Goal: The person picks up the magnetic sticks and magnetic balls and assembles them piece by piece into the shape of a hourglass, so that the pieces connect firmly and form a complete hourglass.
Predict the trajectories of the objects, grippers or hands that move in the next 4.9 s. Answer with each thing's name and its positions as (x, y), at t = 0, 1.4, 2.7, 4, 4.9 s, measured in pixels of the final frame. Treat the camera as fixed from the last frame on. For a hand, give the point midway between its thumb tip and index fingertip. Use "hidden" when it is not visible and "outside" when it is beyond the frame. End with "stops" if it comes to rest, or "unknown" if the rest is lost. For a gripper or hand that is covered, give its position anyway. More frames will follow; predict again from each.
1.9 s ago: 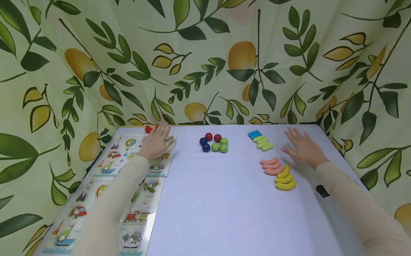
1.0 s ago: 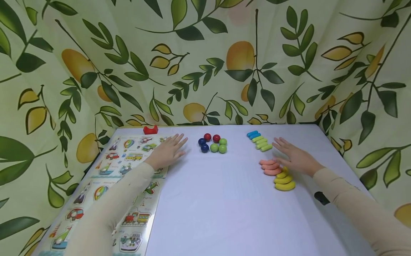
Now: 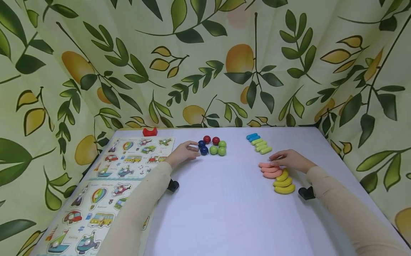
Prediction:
dark blue magnetic ball: (204, 151) (202, 161) (207, 164) (201, 157) (200, 157)
pink curved magnetic stick: (268, 165) (231, 162) (218, 166) (213, 166) (211, 165)
green magnetic ball: (222, 151) (222, 151) (222, 151) (222, 151) (226, 161)
left hand: (201, 150) (204, 160) (208, 163) (205, 158) (204, 159)
right hand: (272, 163) (233, 160) (225, 162) (227, 155) (228, 159)

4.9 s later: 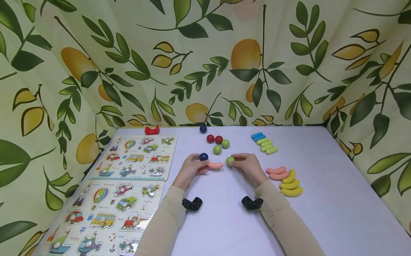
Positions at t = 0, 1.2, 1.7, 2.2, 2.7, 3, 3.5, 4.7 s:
pink curved magnetic stick: (215, 166) (214, 168) (214, 168) (215, 169) (212, 168) (208, 168) (207, 168) (199, 168)
pink curved magnetic stick: (276, 171) (276, 171) (276, 171) (273, 171) (258, 164) (241, 168) (231, 171) (222, 174)
green magnetic ball: (230, 161) (226, 167) (226, 168) (227, 170) (224, 168) (220, 170) (218, 172) (209, 173)
left hand: (207, 159) (209, 158) (209, 159) (210, 159) (207, 157) (204, 159) (204, 158) (197, 160)
right hand: (232, 160) (230, 166) (277, 162) (280, 169) (263, 164) (247, 166) (238, 166) (218, 149)

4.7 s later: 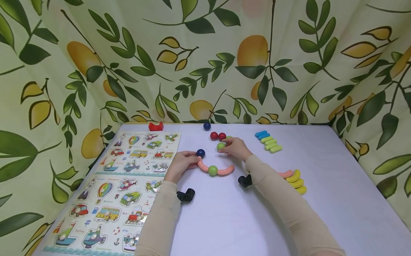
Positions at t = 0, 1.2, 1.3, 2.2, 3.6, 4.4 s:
pink curved magnetic stick: (286, 174) (286, 174) (286, 174) (286, 174) (286, 174) (273, 168)
green magnetic ball: (221, 146) (237, 162) (237, 163) (235, 165) stops
left hand: (201, 157) (226, 174) (226, 175) unknown
right hand: (222, 147) (242, 159) (242, 160) (239, 163) (252, 159) (277, 170)

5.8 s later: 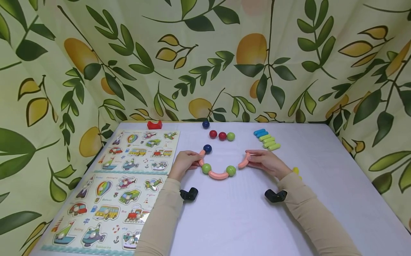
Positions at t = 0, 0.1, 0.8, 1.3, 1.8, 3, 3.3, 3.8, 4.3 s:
dark blue magnetic ball: (207, 149) (207, 149) (210, 149) (215, 154) (219, 157) (223, 154) stops
pink curved magnetic stick: (201, 159) (201, 159) (203, 158) (205, 160) (208, 162) (213, 158) stops
pink curved magnetic stick: (245, 161) (244, 162) (237, 161) (231, 161) (230, 163) (234, 159) stops
short lime magnetic stick: (274, 147) (274, 147) (274, 147) (274, 147) (274, 147) (274, 147) (274, 147) (270, 149) (256, 147)
left hand: (203, 157) (203, 157) (204, 158) (207, 160) (210, 162) (213, 161) stops
right hand: (250, 156) (249, 156) (240, 157) (234, 159) (232, 160) (264, 145) (277, 144) (276, 149) (259, 149)

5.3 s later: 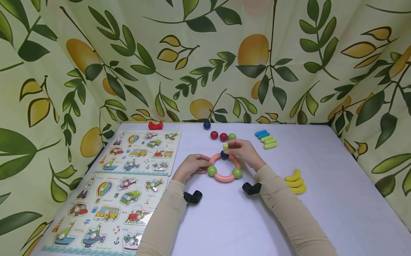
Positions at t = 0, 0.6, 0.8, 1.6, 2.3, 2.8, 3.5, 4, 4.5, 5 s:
pink curved magnetic stick: (214, 159) (214, 159) (214, 159) (214, 159) (214, 159) (214, 159) (214, 159) (214, 159) (214, 159) (214, 170)
pink curved magnetic stick: (224, 178) (224, 178) (224, 178) (224, 178) (224, 178) (224, 178) (224, 178) (224, 178) (224, 178) (235, 182)
green magnetic ball: (212, 171) (212, 171) (212, 171) (212, 171) (212, 171) (212, 171) (212, 171) (212, 171) (212, 171) (221, 182)
short lime magnetic stick: (270, 146) (270, 146) (270, 146) (267, 147) (264, 148) (246, 156) (238, 163) stops
right hand: (228, 148) (260, 138) (273, 139) (275, 145) (269, 149) (249, 158) (240, 164) (239, 166) (238, 167) (245, 171)

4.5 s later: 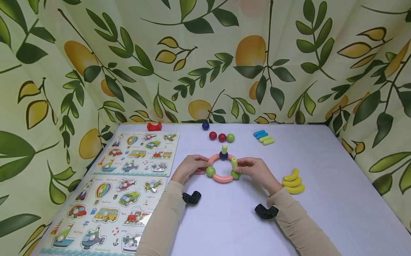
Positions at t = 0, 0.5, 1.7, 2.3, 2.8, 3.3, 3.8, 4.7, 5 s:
dark blue magnetic ball: (223, 156) (218, 160) (215, 164) stops
pink curved magnetic stick: (213, 159) (213, 171) (214, 178) (214, 178) (218, 176) stops
pink curved magnetic stick: (223, 179) (234, 182) (239, 182) (239, 182) (240, 176) stops
green magnetic ball: (210, 171) (220, 182) (226, 187) (225, 186) (231, 182) stops
green magnetic ball: (235, 174) (240, 170) (240, 168) (239, 168) (238, 161) stops
short lime magnetic stick: (225, 149) (221, 154) (218, 158) stops
short lime magnetic stick: (234, 164) (236, 163) (237, 161) (238, 160) (236, 155) stops
short lime magnetic stick: (268, 142) (268, 142) (268, 142) (268, 142) (268, 142) (269, 142) (262, 147) (232, 171) (232, 172)
right hand: (237, 167) (243, 171) (241, 169) (243, 170) (261, 148) (272, 143) (264, 150) (235, 172) (235, 172)

